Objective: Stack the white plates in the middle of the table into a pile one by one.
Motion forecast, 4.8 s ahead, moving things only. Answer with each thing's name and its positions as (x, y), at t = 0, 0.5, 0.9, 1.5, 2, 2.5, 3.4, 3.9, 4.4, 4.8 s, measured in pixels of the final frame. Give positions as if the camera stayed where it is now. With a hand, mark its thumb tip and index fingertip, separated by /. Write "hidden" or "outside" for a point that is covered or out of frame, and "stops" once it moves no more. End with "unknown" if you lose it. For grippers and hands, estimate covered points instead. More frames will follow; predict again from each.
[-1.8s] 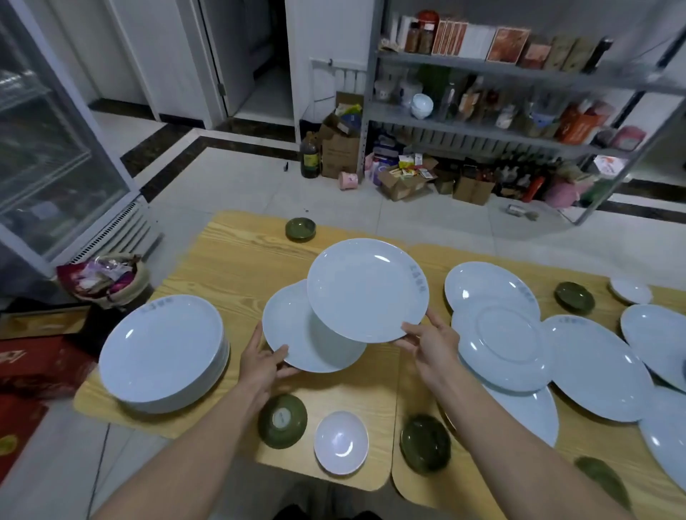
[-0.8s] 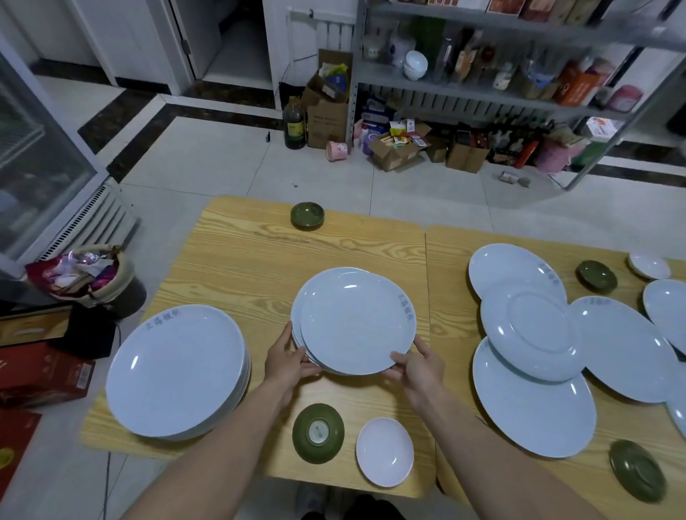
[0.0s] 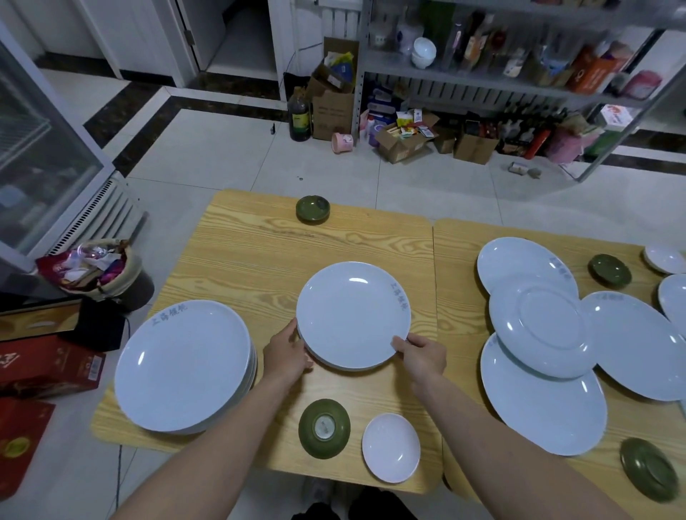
white plate with blue lettering: (543, 325) (543, 325) (543, 325) (543, 325) (542, 324) (545, 326) (651, 275) (632, 265) (602, 251) (593, 249)
left hand: (302, 338)/(308, 311) (395, 347)/(402, 314) (543, 383)/(563, 347) (597, 374)/(609, 340) (532, 320)/(501, 307) (533, 320)/(523, 319) (618, 269)/(595, 257) (594, 273)/(568, 252) (522, 300)/(492, 274) (512, 305)/(493, 273)
right hand: (393, 341)/(397, 336) (433, 388)/(453, 347) (581, 430)/(616, 383) outside (612, 336)/(615, 334) (592, 338)/(597, 341) outside outside (650, 290)/(646, 273) (635, 284)/(633, 268)

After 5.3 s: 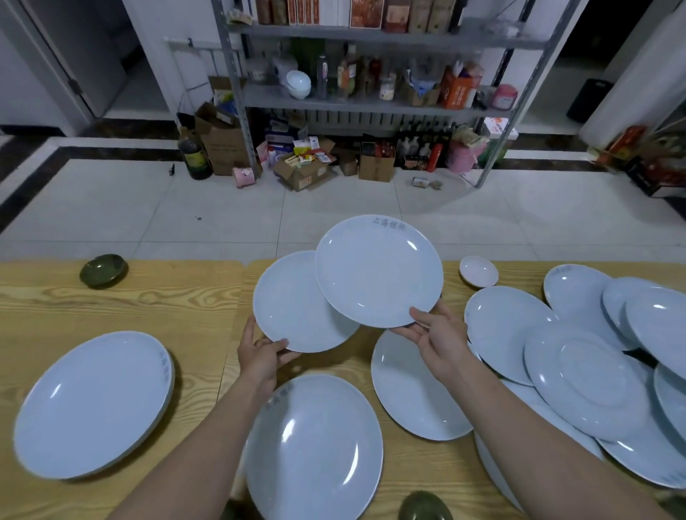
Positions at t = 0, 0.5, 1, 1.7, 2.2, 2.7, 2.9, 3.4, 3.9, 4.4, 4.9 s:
white plate with blue lettering: (378, 270) (357, 275) (246, 334) (155, 369) (157, 331) (133, 338) (123, 349) (117, 390) (113, 393) (109, 392) (106, 394)
white plate with blue lettering: (305, 301) (270, 322) (95, 444) (0, 481) (47, 424) (57, 419) (61, 422) (60, 419) (70, 411) hidden hidden
left hand: (290, 345)/(256, 316) (260, 386)/(202, 351) outside/(3, 493) outside (25, 489)/outside (21, 478)/outside (21, 477)/outside (23, 468)/(2, 432) (18, 459)/(9, 423) (21, 455)/(18, 420) outside/(18, 426)
right hand: (407, 312)/(416, 289) (404, 332)/(407, 299) (308, 427)/(322, 363) (179, 464)/(219, 398) (177, 401)/(208, 355) (141, 403)/(174, 363) (130, 412)/(165, 372) (121, 443)/(154, 404) (115, 434)/(153, 404) (106, 443)/(145, 409) (118, 432)/(143, 421)

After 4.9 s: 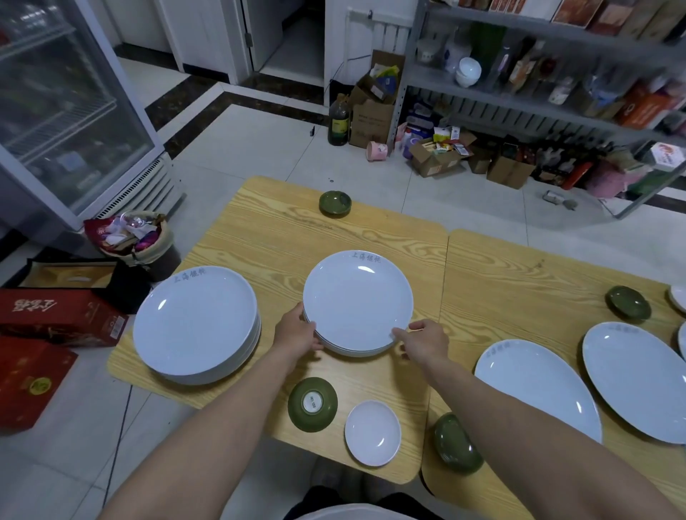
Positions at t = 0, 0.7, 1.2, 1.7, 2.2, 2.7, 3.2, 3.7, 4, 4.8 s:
white plate with blue lettering: (358, 300) (339, 293) stops
white plate with blue lettering: (538, 401) (538, 401) (538, 401) (538, 401) (538, 401) (538, 401) (538, 401) (517, 399) (519, 399) (538, 371)
white plate with blue lettering: (639, 382) (639, 382) (639, 382) (639, 382) (639, 382) (642, 379) (680, 376) (659, 375) (659, 372) (647, 330)
left hand: (308, 326)/(318, 301) (489, 303)/(491, 257) outside outside (655, 403)/(639, 359) (632, 428)/(614, 383) (579, 449)/(537, 422) (545, 465)/(504, 429) (550, 467)/(499, 425) (588, 464)/(531, 413)
right hand: (391, 330)/(406, 328) (507, 321)/(539, 274) outside outside outside (667, 438)/(670, 425) outside outside outside outside

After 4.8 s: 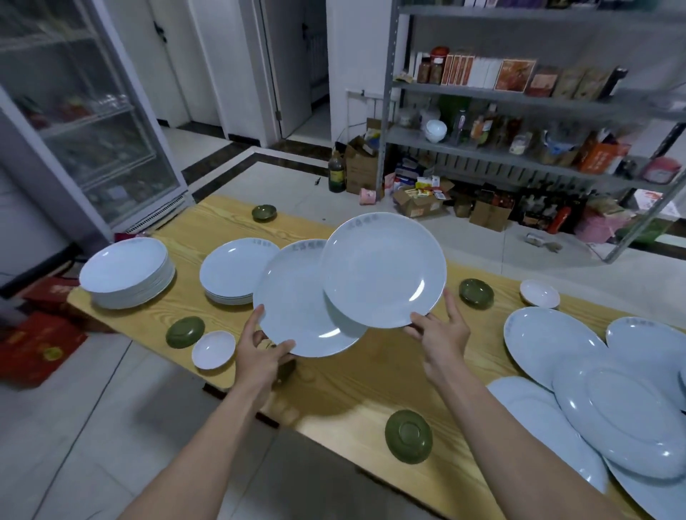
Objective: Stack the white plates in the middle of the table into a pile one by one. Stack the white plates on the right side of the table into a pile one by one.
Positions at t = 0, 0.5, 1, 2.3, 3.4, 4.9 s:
white plate with blue lettering: (310, 298) (248, 273) (237, 262) (240, 274) hidden hidden
white plate with blue lettering: (383, 269) (296, 239) (277, 220) (235, 247) (218, 251) (209, 262)
left hand: (296, 341)/(265, 305) (219, 309)/(194, 274) (212, 283)/(194, 257) (207, 284)/(201, 258) (202, 288)/(201, 259) (387, 323)/(397, 284)
right hand: (407, 315)/(444, 290) (316, 283)/(357, 260) (297, 255)/(332, 238) (255, 280)/(289, 268) (250, 281)/(268, 278) (396, 342)/(436, 314)

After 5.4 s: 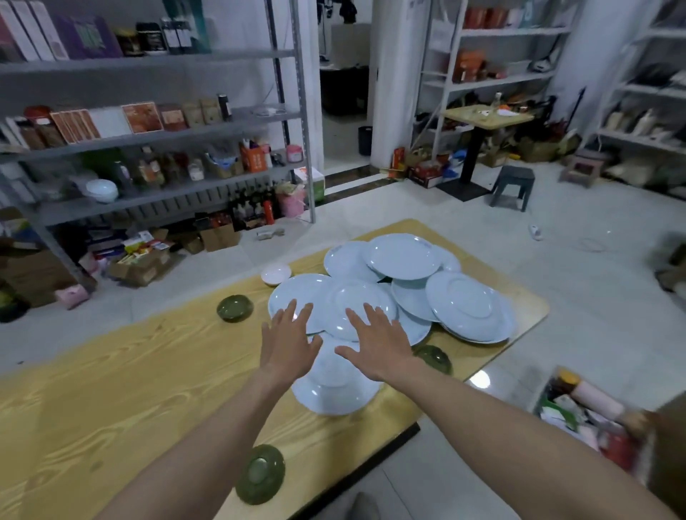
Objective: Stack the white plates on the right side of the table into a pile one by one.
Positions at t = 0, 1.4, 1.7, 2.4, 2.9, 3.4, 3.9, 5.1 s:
white plate with blue lettering: (357, 310) (358, 301) (355, 300) (341, 280) (340, 234) (369, 244) (414, 234) (435, 223)
left hand: (319, 332)/(307, 300) (339, 303)/(317, 296) (337, 303)/(308, 297) (324, 286)/(290, 284) (294, 248)/(297, 239) (330, 259)/(331, 243) (376, 244)/(368, 234) (393, 268)/(371, 260)
right hand: (337, 341)/(350, 304) (371, 302)/(388, 308) (369, 303)/(386, 303) (358, 282)/(378, 283) (381, 219)/(374, 234) (403, 256)/(399, 241) (440, 255)/(444, 235) (450, 243)/(457, 232)

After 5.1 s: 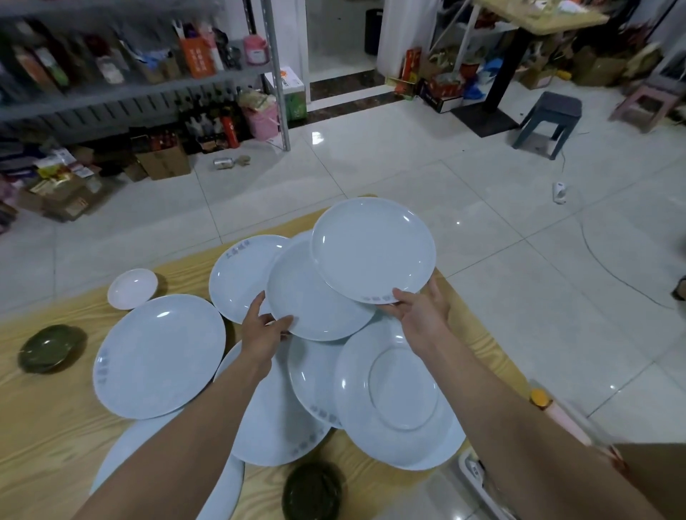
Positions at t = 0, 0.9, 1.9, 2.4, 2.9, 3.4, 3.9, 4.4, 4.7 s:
white plate with blue lettering: (373, 250) (359, 243) outside hidden outside outside outside outside outside
white plate with blue lettering: (319, 287) (289, 280) outside hidden outside outside outside outside outside
left hand: (295, 316)/(268, 291) (268, 333)/(223, 293) outside unknown
right hand: (388, 295)/(412, 265) (380, 303)/(414, 259) outside unknown

